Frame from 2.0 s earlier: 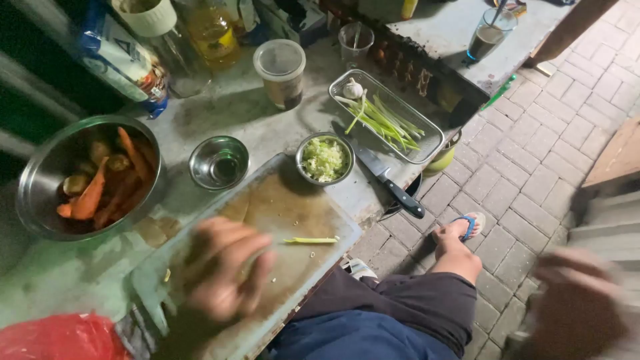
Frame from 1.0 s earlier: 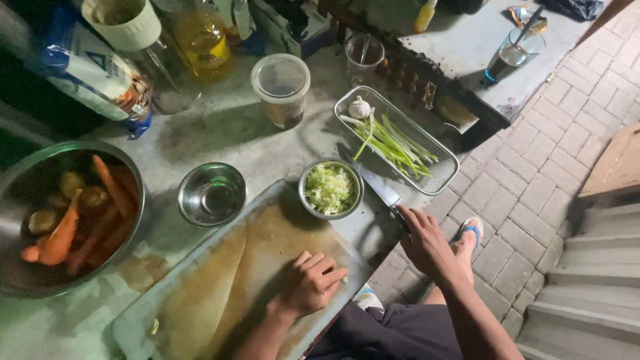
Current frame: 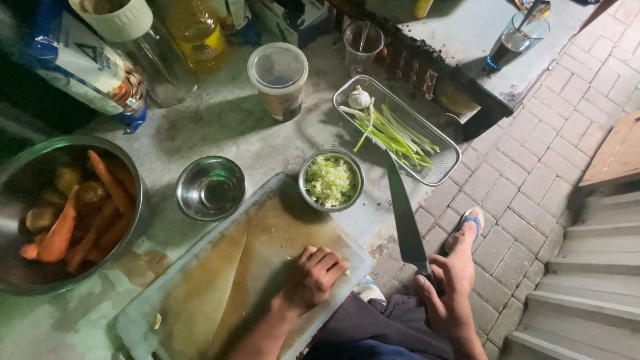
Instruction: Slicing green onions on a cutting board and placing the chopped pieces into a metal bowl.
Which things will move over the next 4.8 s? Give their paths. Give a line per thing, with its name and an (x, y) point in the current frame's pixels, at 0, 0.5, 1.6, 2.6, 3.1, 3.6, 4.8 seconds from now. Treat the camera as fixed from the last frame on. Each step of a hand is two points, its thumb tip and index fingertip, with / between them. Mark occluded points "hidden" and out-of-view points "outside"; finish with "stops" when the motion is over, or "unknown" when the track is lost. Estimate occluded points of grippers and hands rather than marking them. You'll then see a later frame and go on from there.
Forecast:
black-handled kitchen knife: (410, 238) (383, 253) (373, 302) (365, 291) (374, 293) (372, 302) (361, 283)
green onion stalk: (344, 272) (341, 267) (342, 260) (344, 258) (341, 260) (341, 262) (335, 264)
left hand: (337, 266)/(345, 267) (331, 262)/(328, 269) (333, 255)/(330, 270) (331, 253)/(327, 271) (332, 256)/(327, 271) (333, 257)/(327, 273) (325, 265)/(322, 275)
right hand: (420, 277)/(425, 261) (400, 297)/(399, 266) outside/(391, 334) outside/(380, 323) outside/(393, 327) outside/(392, 334) (396, 337)/(383, 306)

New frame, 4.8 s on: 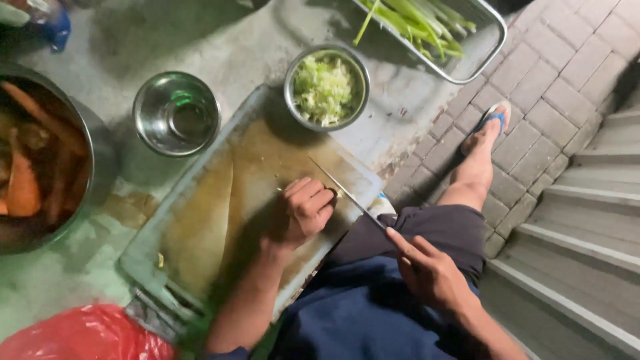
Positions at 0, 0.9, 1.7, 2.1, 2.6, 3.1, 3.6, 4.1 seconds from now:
black-handled kitchen knife: (366, 213) (374, 230) (381, 233) (380, 238) (378, 236) (388, 235) (384, 246) (377, 243)
right hand: (404, 259)/(392, 230) (411, 280)/(398, 247) (420, 286)/(407, 254) (419, 291)/(406, 259) (417, 286)/(403, 256) (429, 289)/(416, 258) (429, 299)/(412, 268) (415, 292)/(402, 260)

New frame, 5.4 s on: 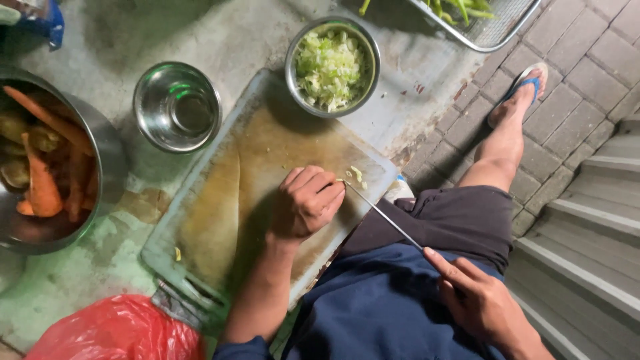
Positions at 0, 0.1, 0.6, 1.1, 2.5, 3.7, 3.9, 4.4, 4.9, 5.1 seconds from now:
black-handled kitchen knife: (400, 230) (401, 229) (397, 219) (390, 211) (395, 226) (395, 227) (395, 228) (391, 222) stops
right hand: (442, 282)/(429, 250) (442, 282)/(429, 250) (441, 265)/(425, 234) (428, 256)/(416, 226) (434, 278)/(421, 244) (438, 279)/(424, 248) (437, 279)/(421, 248) (432, 273)/(418, 242) (432, 268)/(420, 237) (433, 273)/(419, 242)

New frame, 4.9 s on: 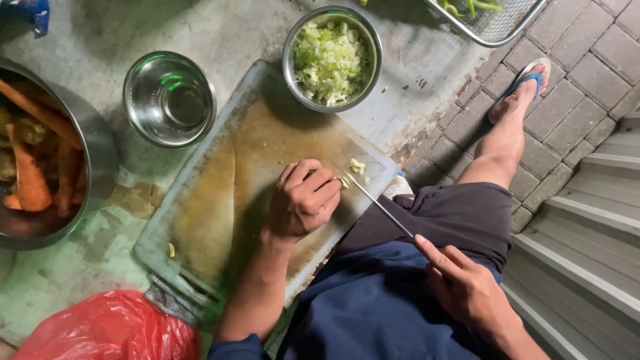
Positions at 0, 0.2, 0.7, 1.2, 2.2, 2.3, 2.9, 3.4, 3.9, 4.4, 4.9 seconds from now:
black-handled kitchen knife: (393, 219) (391, 224) (380, 214) (392, 214) (392, 226) (395, 216) (393, 224) stops
right hand: (432, 271)/(421, 239) (433, 276)/(419, 244) (420, 266)/(406, 233) (434, 270)/(423, 237) (434, 278)/(421, 246) (435, 269)/(424, 237) (435, 278)/(422, 245) stops

